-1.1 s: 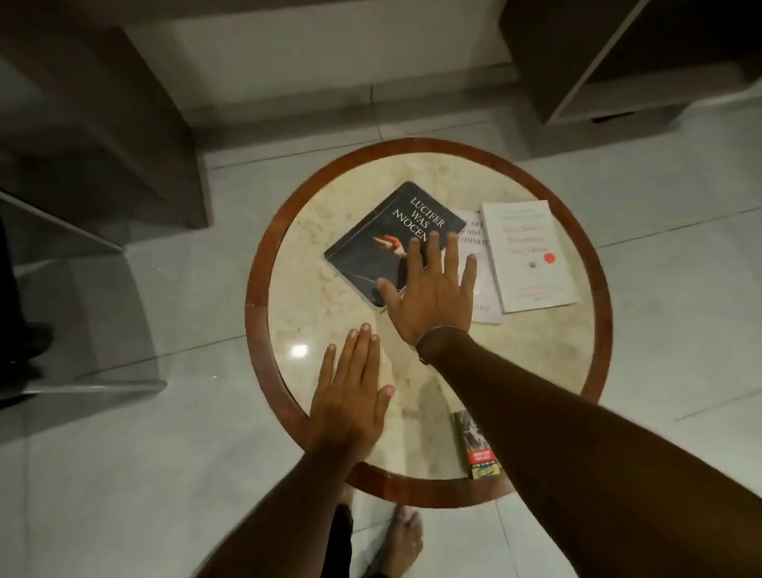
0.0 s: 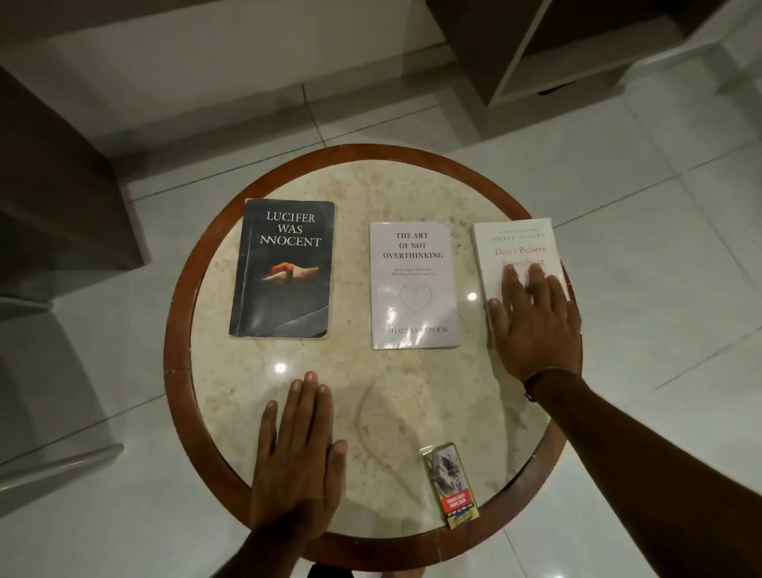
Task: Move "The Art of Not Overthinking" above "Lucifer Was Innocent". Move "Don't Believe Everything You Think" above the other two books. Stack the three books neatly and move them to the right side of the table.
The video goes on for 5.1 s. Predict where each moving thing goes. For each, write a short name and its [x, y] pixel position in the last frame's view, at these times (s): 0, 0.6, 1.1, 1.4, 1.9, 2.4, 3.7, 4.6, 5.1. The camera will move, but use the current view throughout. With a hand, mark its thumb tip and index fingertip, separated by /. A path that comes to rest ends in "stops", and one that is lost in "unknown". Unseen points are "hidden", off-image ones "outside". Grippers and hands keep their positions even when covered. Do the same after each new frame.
black book "Lucifer Was Innocent": [285, 267] [285, 267] [285, 267] [285, 267] [285, 267] [285, 267] [285, 267] [300, 220] [300, 198]
pale pink book "The Art of Not Overthinking": [413, 284] [410, 286] [311, 251] [286, 265] [281, 265] [281, 265] hidden [290, 229] [294, 210]
white book "Don't Believe Everything You Think": [524, 280] [523, 280] [523, 280] [523, 280] [518, 274] [487, 280] [276, 262] [276, 260] [290, 263]
left hand: [335, 439]/[318, 390] [338, 440]/[321, 390] [341, 440]/[324, 388] [338, 438]/[320, 386] [332, 443]/[315, 391] [336, 442]/[320, 390] [266, 363]/[248, 330] [234, 268]/[213, 233] [259, 283]/[239, 243]
right hand: [493, 300]/[515, 275] [407, 317]/[440, 306] [340, 279]/[347, 265] [298, 284]/[331, 274] [499, 310]/[554, 302] [463, 307]/[521, 301] [305, 267]/[338, 265] [304, 270]/[312, 235] [312, 279]/[325, 241]

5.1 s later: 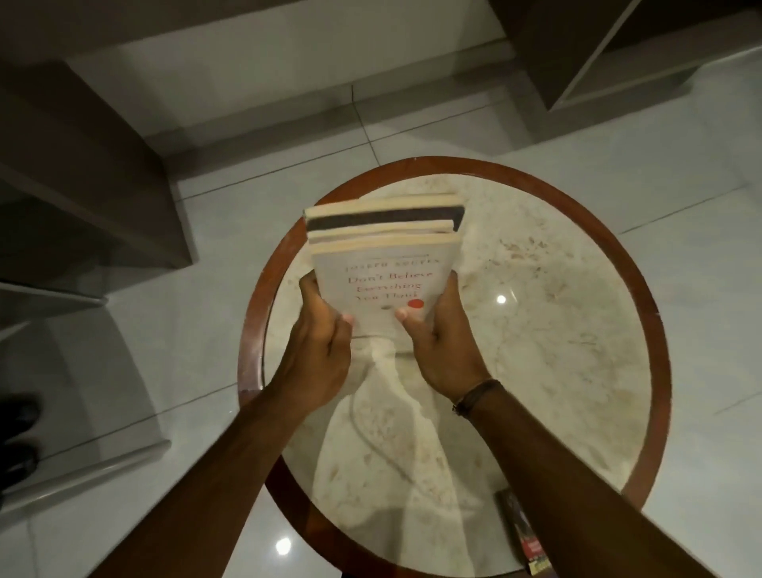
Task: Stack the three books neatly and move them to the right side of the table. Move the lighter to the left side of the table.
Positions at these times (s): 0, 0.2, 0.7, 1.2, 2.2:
black book "Lucifer Was Innocent": [385, 216] [499, 217] [591, 273] [533, 330] [533, 330]
pale pink book "The Art of Not Overthinking": [382, 230] [492, 225] hidden hidden hidden
white book "Don't Believe Everything You Think": [386, 290] [490, 305] [587, 346] stops
small colorful box-shaped lighter: [525, 533] [525, 533] [525, 533] [525, 533] [397, 290]
left hand: [355, 311]/[330, 266] [443, 332]/[438, 282] [547, 362]/[531, 318] [421, 442]/[400, 388] [379, 443]/[370, 390]
right hand: [402, 305]/[418, 266] [496, 342]/[523, 311] [587, 369]/[625, 372] [567, 527]/[599, 499] [376, 305]/[408, 271]

